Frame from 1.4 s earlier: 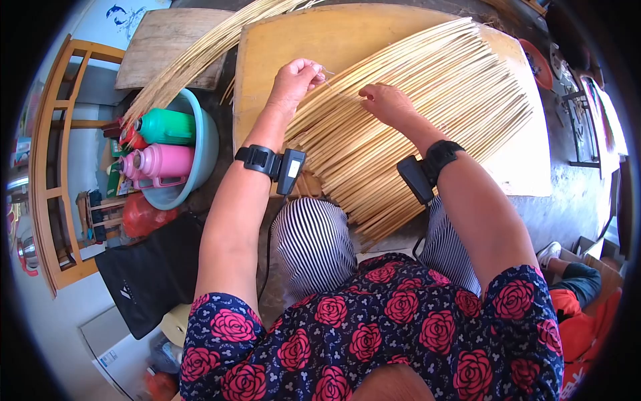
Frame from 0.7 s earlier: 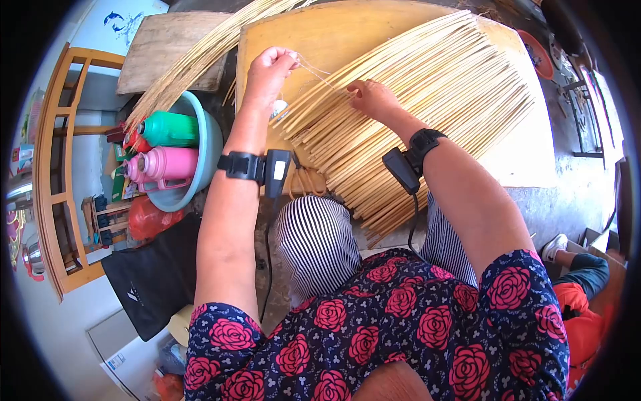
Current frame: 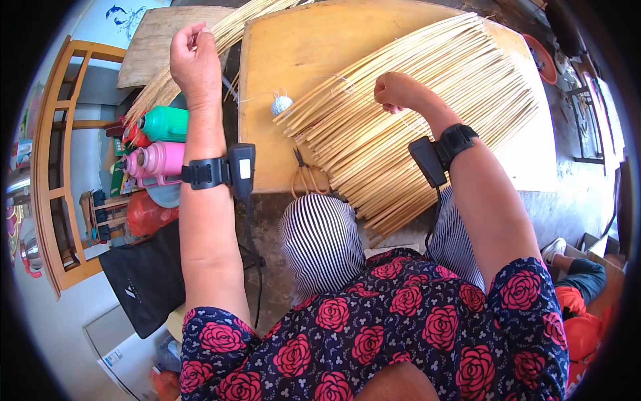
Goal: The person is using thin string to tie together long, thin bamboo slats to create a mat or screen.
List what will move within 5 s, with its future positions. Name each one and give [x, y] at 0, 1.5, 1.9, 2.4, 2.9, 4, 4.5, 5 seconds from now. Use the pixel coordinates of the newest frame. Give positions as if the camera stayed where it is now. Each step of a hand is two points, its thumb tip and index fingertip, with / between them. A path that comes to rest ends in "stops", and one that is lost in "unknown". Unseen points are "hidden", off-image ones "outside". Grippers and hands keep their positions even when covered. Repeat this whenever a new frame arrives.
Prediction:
scissors with copper-colored handles: [306, 175] [306, 175] [314, 173] [308, 187] [381, 126] [362, 110] [359, 104] [393, 109]
length of thin white string: [229, 88] [322, 80] [336, 81] [331, 76] [334, 73] [336, 70] [334, 72] [332, 74]
left hand: [207, 29]/[203, 26] [309, 73]/[308, 76] [325, 78]/[325, 78] [316, 67]/[316, 68] [321, 58]/[321, 58] [333, 56]/[331, 54] [334, 59]/[333, 58] [328, 58]/[327, 57]
right hand: [380, 96]/[381, 100] [393, 82]/[388, 72] [318, 183]/[321, 174] [313, 192]/[315, 180] [375, 127]/[377, 134] [375, 89]/[354, 106] [371, 79]/[356, 101] [385, 95]/[387, 106]

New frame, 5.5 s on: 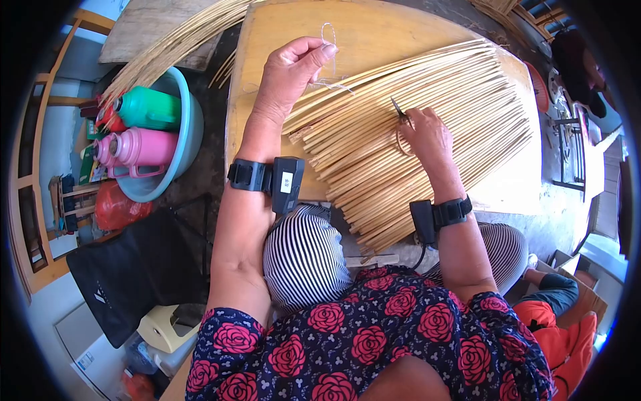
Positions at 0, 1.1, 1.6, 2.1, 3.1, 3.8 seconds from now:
scissors with copper-colored handles: [403, 130] [393, 144] stops
length of thin white string: [330, 66] [329, 98] [324, 96] [320, 73] [312, 86] [273, 68]
left hand: [333, 52]/[334, 50] [323, 90]/[322, 85] [334, 76]/[322, 78] [320, 56]/[316, 61] [348, 79]/[352, 73] [261, 9]/[255, 11]
right hand: [402, 123]/[408, 113] [374, 100]/[367, 90] [366, 92]/[354, 85] [363, 105]/[353, 94] [363, 106]/[358, 92] [367, 97]/[361, 79]

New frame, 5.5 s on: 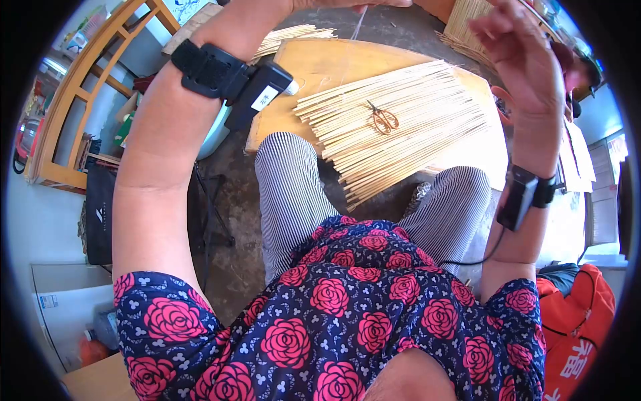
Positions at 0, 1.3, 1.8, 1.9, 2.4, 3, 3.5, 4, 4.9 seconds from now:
length of thin white string: [359, 24] outside [355, 170] [360, 189] [392, 220] [421, 205] [430, 191] [314, 154] [352, 198]
left hand: [399, 3]/[386, 2] outside [184, 46]/[193, 42] [186, 99]/[185, 75] [330, 137]/[336, 108] [436, 182]/[435, 189] [411, 195]/[411, 207] [167, 158]/[173, 166] [279, 141]/[289, 141]
right hand: [535, 17]/[518, 1] [577, 248]/[579, 240] [557, 231]/[556, 216] [557, 230]/[553, 215] [466, 209]/[467, 204] [459, 174]/[460, 172] [518, 152]/[503, 156] [559, 193]/[554, 198] [486, 204]/[483, 203]

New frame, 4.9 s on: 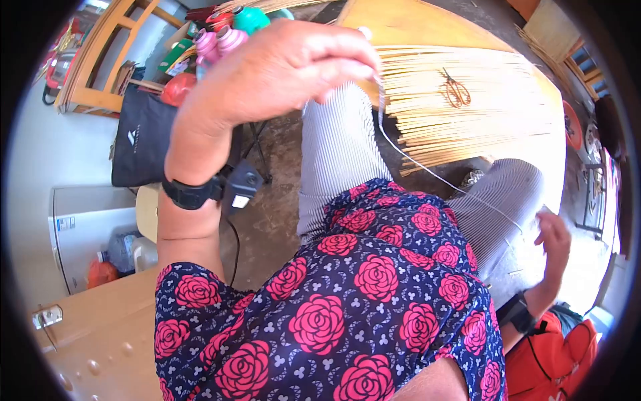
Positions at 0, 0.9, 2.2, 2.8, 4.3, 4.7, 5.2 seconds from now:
length of thin white string: [421, 166] [404, 121] [455, 128] [461, 126] [442, 168] [445, 151] [449, 140]
left hand: [363, 73]/[374, 77] [298, 101]/[301, 104] [426, 122]/[426, 132] [458, 117]/[461, 127] [449, 137]/[448, 138] [449, 139]/[447, 140] [444, 135]/[442, 140]
right hand: [543, 221]/[540, 218] [510, 163]/[505, 167] [464, 132]/[461, 135] [464, 137]/[456, 136] [493, 127]/[490, 111] [457, 139]/[455, 136] [466, 129]/[464, 129]

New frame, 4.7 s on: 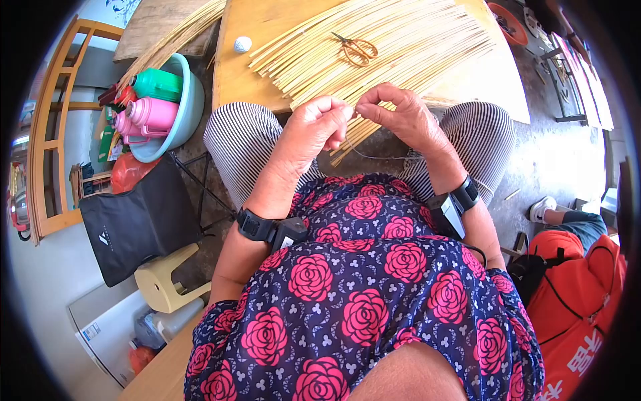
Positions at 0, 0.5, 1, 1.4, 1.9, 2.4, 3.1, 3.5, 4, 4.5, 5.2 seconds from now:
length of thin white string: [353, 125] [355, 110] [353, 108] [353, 112] [357, 121] [348, 123] [350, 109] [351, 108] [349, 104] stops
left hand: [349, 113]/[351, 113] [348, 108]/[350, 113] [342, 98]/[349, 101] [342, 104]/[347, 104] [357, 120]/[357, 123] [347, 108]/[346, 110] [350, 107]/[351, 107] [346, 105]/[348, 105] [345, 102]/[346, 101] [347, 105]/[348, 98] [340, 97]/[334, 81]
right hand: [360, 107]/[360, 103] [366, 91]/[368, 90] [357, 108]/[360, 102] [360, 103]/[363, 103] [360, 109]/[360, 105] [366, 100]/[368, 90] [359, 104]/[359, 97] [358, 102]/[358, 100] [357, 103]/[359, 93] [358, 102]/[361, 95] [358, 101]/[358, 100]

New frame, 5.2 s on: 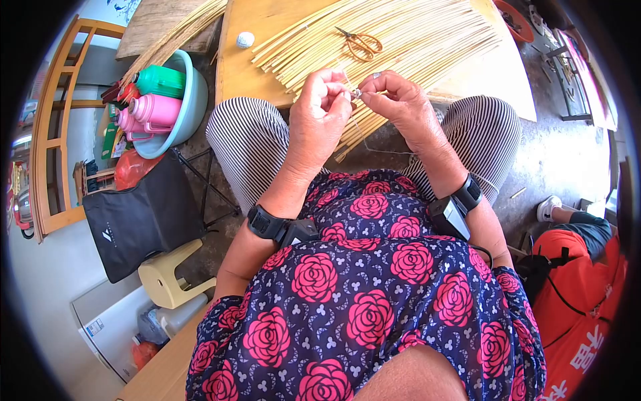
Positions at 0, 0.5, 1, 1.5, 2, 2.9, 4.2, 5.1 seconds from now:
length of thin white string: [356, 95] [355, 97] [359, 101] [357, 99] [355, 102] [355, 119] [308, 75] [316, 99]
left hand: [345, 92]/[339, 76] [342, 94]/[336, 66] [350, 98]/[351, 92] [349, 96]/[351, 98] [350, 98]/[349, 100] [357, 104]/[360, 102] [272, 22]/[269, 28] [319, 37]/[318, 39]
right hand: [364, 96]/[364, 95] [365, 96]/[365, 97] [364, 98]/[364, 100] [378, 84]/[369, 92] [362, 102]/[362, 102] [371, 110]/[370, 108] [323, 32]/[331, 32] [332, 31]/[337, 31]

